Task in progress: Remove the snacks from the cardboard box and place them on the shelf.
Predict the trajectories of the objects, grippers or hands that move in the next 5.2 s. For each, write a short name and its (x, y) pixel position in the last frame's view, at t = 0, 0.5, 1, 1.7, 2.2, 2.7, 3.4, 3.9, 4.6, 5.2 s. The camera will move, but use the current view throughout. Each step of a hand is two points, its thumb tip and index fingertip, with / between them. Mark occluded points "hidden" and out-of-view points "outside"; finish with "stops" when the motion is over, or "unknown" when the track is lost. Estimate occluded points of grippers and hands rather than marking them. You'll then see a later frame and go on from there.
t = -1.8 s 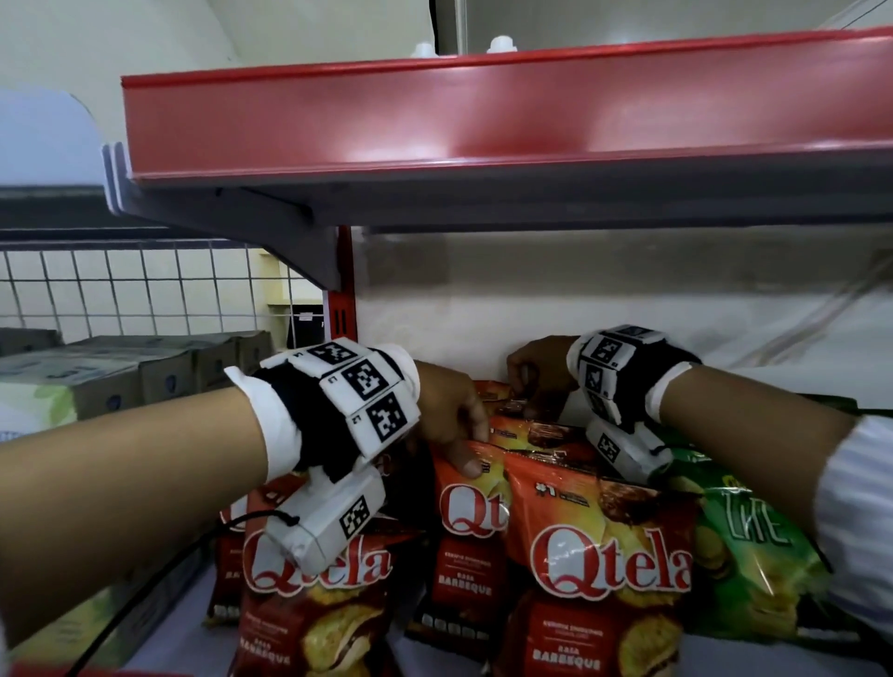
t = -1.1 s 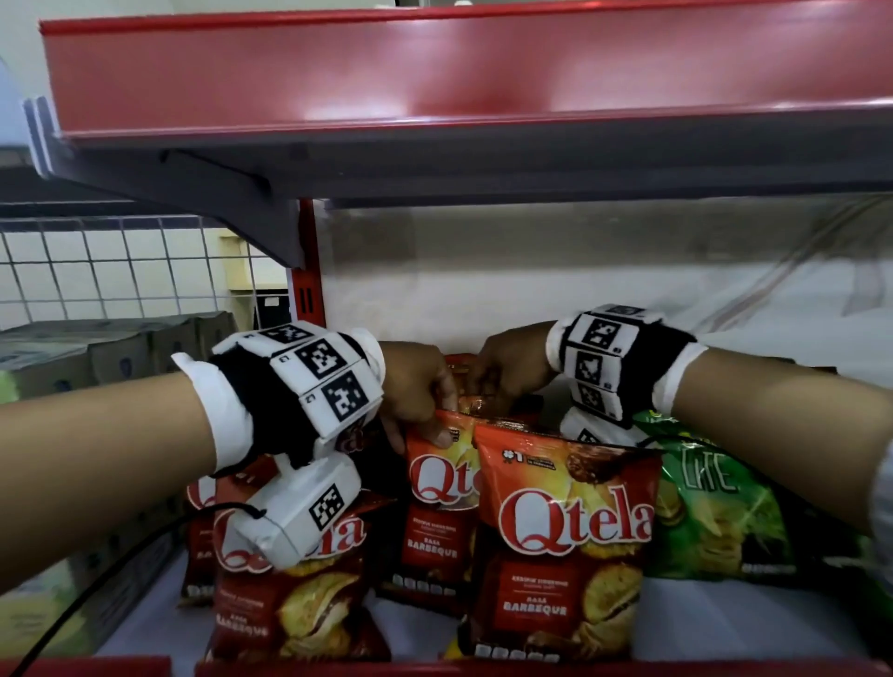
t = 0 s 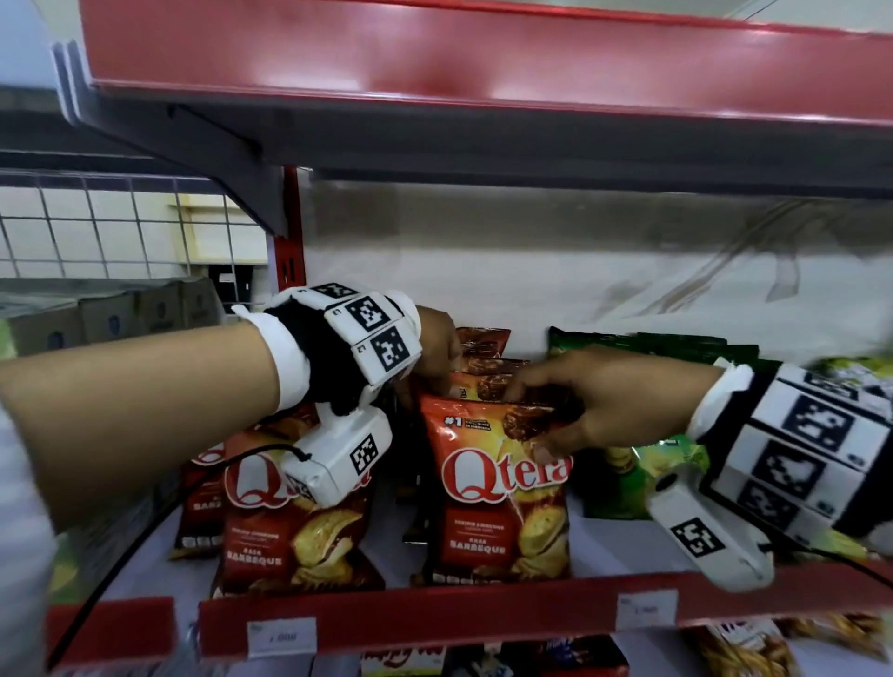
red Qtela chips bag: (294, 511) (294, 511) (294, 511) (294, 511) (319, 506) (324, 499) (328, 502) (328, 502) (323, 496) (335, 496)
red Qtela chips bag: (207, 496) (207, 496) (282, 361) (329, 355) hidden hidden hidden hidden hidden hidden
left hand: (459, 394)/(455, 383) (288, 274)/(289, 282) (283, 336)/(270, 370) (307, 289)/(280, 355) (317, 473)/(348, 408) (332, 459)/(344, 407) (322, 274)/(290, 304) (354, 278)/(317, 306) (360, 444)/(346, 423) (361, 494)/(341, 405)
right hand: (528, 451)/(492, 398) (466, 294)/(454, 289) (386, 316)/(368, 315) (373, 319)/(360, 318) (329, 384)/(327, 379) (359, 407)/(354, 390) (455, 317)/(447, 311) (459, 325)/(448, 326) (479, 379)/(468, 360) (512, 479)/(497, 397)

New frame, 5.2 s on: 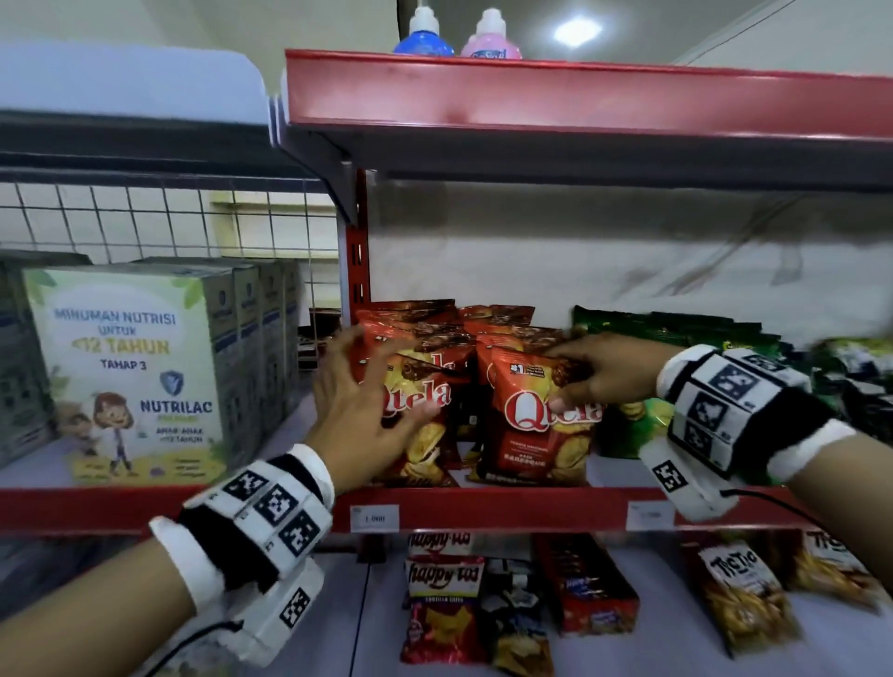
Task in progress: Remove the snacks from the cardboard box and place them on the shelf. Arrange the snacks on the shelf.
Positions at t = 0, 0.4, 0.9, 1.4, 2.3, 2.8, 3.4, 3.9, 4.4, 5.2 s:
left hand: (439, 408)/(419, 349) (426, 415)/(350, 368) (441, 407)/(364, 365) (442, 413)/(355, 381) (411, 448)/(355, 418) (534, 557)/(547, 553) outside outside outside outside
right hand: (546, 408)/(532, 353) (552, 385)/(587, 339) (554, 401)/(579, 362) (548, 405)/(568, 377) (608, 453)/(627, 410) (745, 563)/(747, 539) outside outside outside outside

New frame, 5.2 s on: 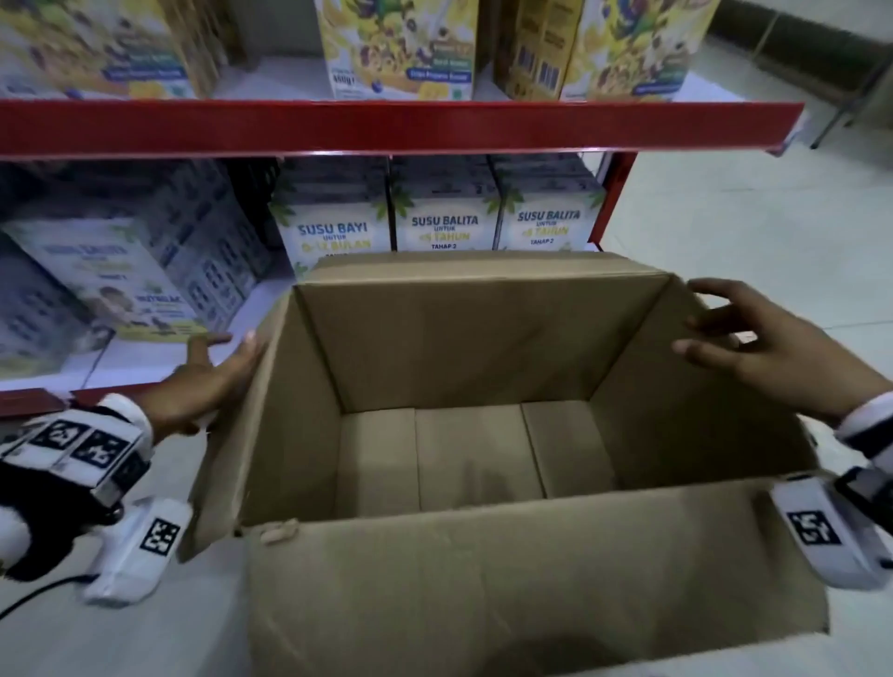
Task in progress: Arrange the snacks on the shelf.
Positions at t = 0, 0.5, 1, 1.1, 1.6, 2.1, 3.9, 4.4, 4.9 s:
brown Oishi popcorn cardboard box: (495, 454) (537, 553) (513, 484) (514, 488) (510, 472) (503, 468) (10, 524) outside hidden
left hand: (262, 330)/(242, 349) (133, 347)/(152, 369) (259, 412)/(310, 391) (262, 414)/(294, 365) (299, 283)/(299, 300) (280, 317)/(290, 279) unknown
right hand: (674, 347)/(683, 285) (848, 482)/(798, 485) outside outside (701, 383)/(735, 338) (702, 392)/(743, 341) (315, 341)/(346, 354) (16, 352)/(94, 336) outside

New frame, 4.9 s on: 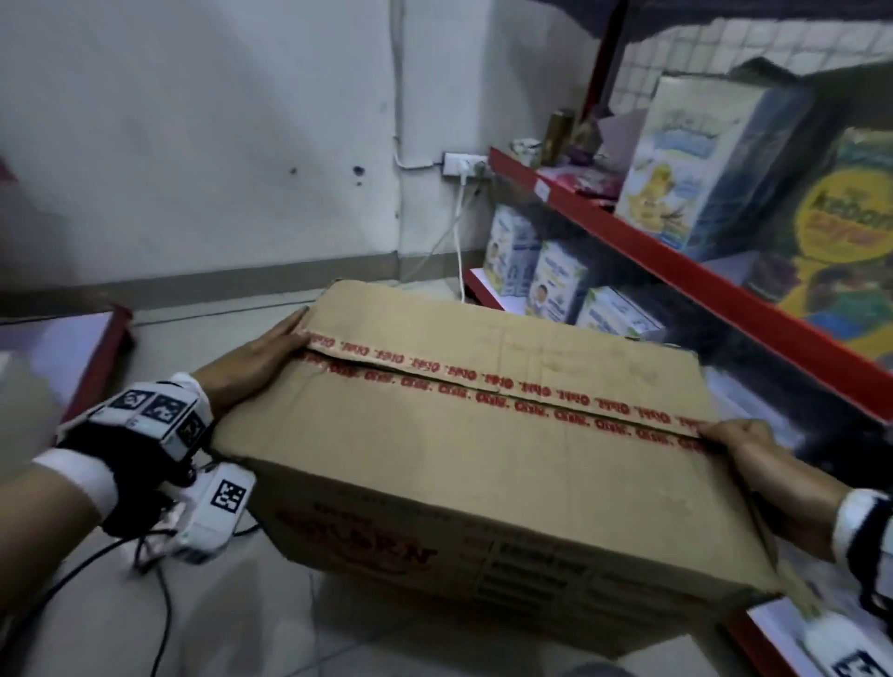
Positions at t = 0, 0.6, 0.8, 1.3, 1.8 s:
brown Oishi popcorn cardboard box: (488, 454) (372, 295) (348, 240) (322, 237) (323, 249)
left hand: (308, 322)/(316, 298) (140, 203)/(152, 222) (192, 201)/(166, 194) (234, 236)/(220, 229) (241, 240)/(215, 239)
right hand: (692, 417)/(701, 428) (540, 229)/(532, 239) (490, 212)/(482, 220) (409, 226)/(414, 212) (399, 226)/(418, 220)

